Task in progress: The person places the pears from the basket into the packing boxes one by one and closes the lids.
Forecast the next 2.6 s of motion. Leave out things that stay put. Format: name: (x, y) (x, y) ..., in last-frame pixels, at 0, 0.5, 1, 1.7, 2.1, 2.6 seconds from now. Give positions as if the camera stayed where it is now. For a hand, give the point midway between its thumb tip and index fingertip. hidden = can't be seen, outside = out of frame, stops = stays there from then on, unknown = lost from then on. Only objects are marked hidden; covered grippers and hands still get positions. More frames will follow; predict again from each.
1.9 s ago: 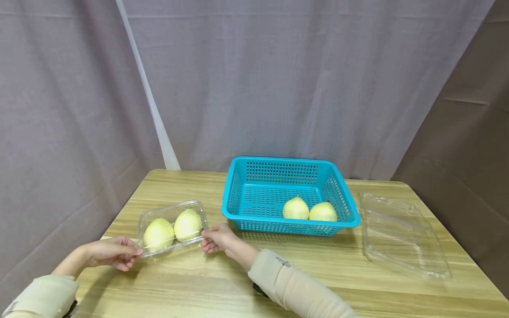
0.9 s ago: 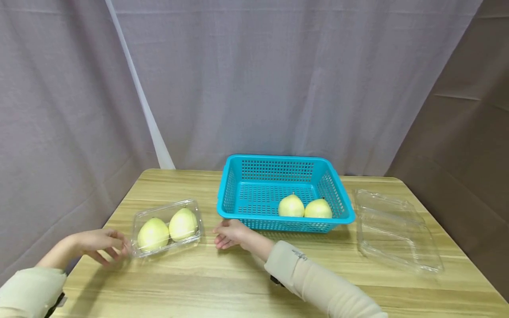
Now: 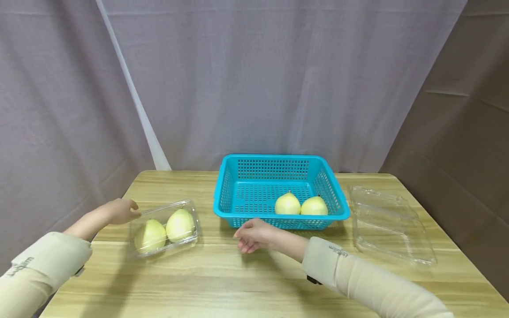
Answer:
left hand: (149, 211) (192, 187) (232, 183) (259, 187) (262, 189) (262, 191)
right hand: (245, 235) (262, 233) (277, 229) (290, 213) (292, 203) (288, 192)

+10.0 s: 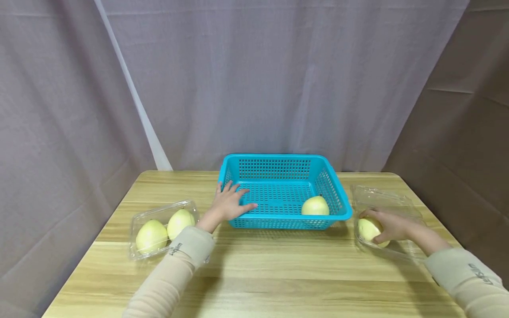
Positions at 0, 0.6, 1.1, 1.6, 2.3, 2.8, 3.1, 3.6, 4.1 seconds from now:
right hand: (373, 229) (374, 230) (372, 228) (373, 225) (369, 209) (361, 201) (355, 194) (340, 192) (326, 190)

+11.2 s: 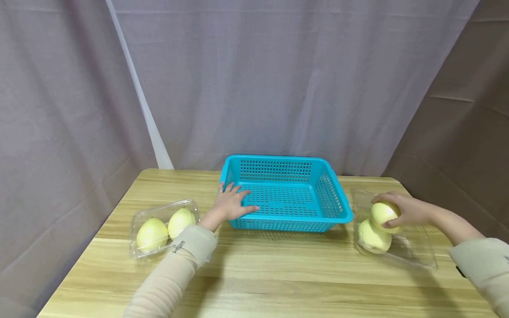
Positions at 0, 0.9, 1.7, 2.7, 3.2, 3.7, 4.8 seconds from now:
pale yellow pear: (385, 216) (407, 235) (406, 243) (403, 247) (403, 247) (405, 248) (407, 248)
right hand: (384, 214) (404, 230) (403, 239) (400, 244) (400, 242) (399, 240) (417, 217)

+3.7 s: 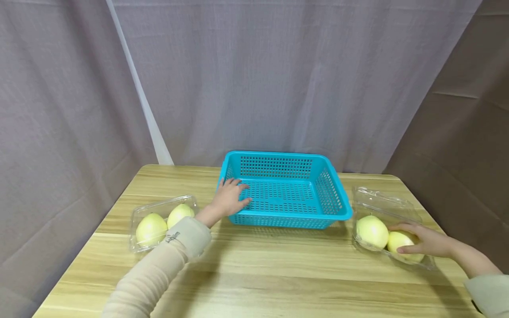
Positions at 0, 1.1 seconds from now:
left hand: (259, 192) (300, 204)
right hand: (399, 238) (417, 215)

